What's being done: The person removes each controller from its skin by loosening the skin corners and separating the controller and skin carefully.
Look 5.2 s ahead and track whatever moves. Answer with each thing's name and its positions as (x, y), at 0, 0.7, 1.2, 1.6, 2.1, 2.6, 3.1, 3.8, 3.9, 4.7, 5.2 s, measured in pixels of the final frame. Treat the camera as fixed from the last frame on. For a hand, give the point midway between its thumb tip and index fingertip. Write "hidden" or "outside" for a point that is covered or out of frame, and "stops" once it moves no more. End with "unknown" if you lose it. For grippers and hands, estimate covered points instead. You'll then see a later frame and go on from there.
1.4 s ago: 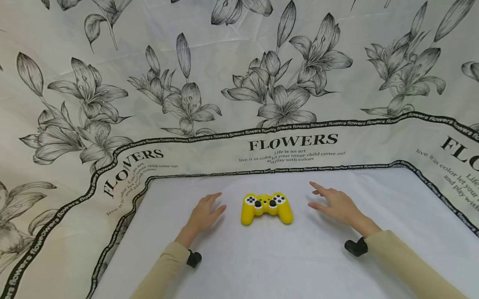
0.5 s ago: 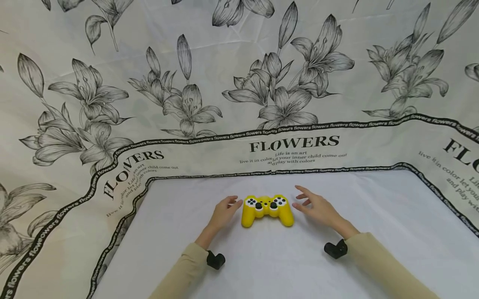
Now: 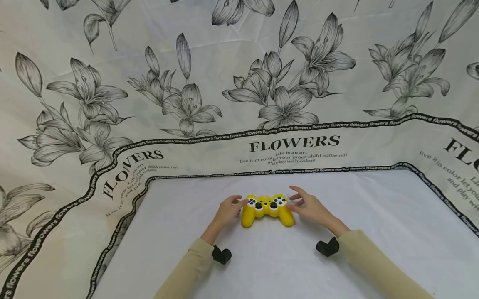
white game controller: (266, 206) (266, 206) (266, 206) (266, 206) (266, 206) (267, 206) (267, 207) (267, 209) (268, 209) (276, 200) (278, 199)
yellow silicone controller skin: (266, 210) (267, 210) (267, 210) (267, 210) (267, 210) (267, 210) (268, 211) (268, 212) (268, 213) (276, 204) (278, 202)
left hand: (252, 197) (254, 198) (255, 199) (255, 203) (255, 204) (256, 205) (255, 205) (256, 207) (256, 207) (265, 197) (268, 194)
right hand: (294, 194) (292, 195) (290, 197) (290, 198) (292, 201) (292, 202) (292, 203) (293, 205) (293, 205) (301, 196) (303, 194)

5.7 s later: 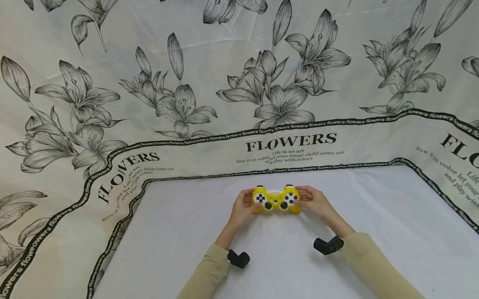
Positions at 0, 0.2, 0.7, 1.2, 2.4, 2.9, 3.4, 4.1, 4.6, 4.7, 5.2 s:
right hand: (301, 194) (301, 195) (301, 195) (301, 197) (305, 196) (303, 190) (294, 191) (289, 199) stops

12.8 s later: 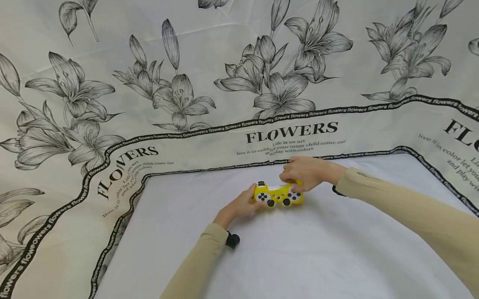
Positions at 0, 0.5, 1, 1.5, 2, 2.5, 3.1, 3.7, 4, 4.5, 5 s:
right hand: (299, 186) (300, 187) (300, 186) (301, 186) (302, 187) (306, 189) (309, 191) stops

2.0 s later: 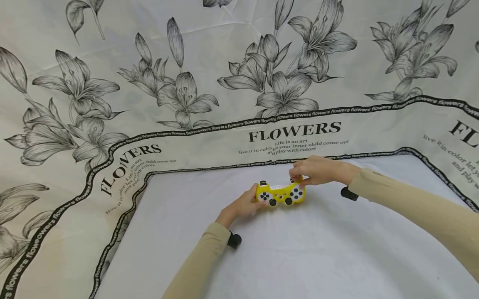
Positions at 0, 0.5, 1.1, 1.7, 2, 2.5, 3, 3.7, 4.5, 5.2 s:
right hand: (304, 187) (308, 188) (311, 190) (312, 190) (313, 191) (313, 193) (311, 193) (310, 196) (315, 197) (312, 200)

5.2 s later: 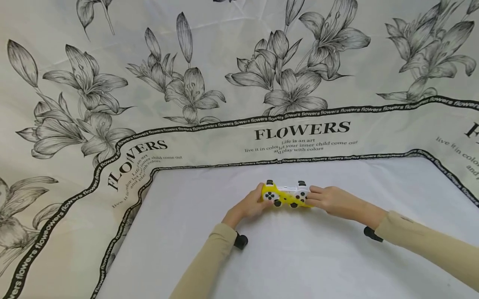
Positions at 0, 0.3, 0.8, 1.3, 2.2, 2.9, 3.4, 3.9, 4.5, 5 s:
right hand: (318, 201) (314, 201) (316, 199) (315, 196) (308, 180) (309, 187) stops

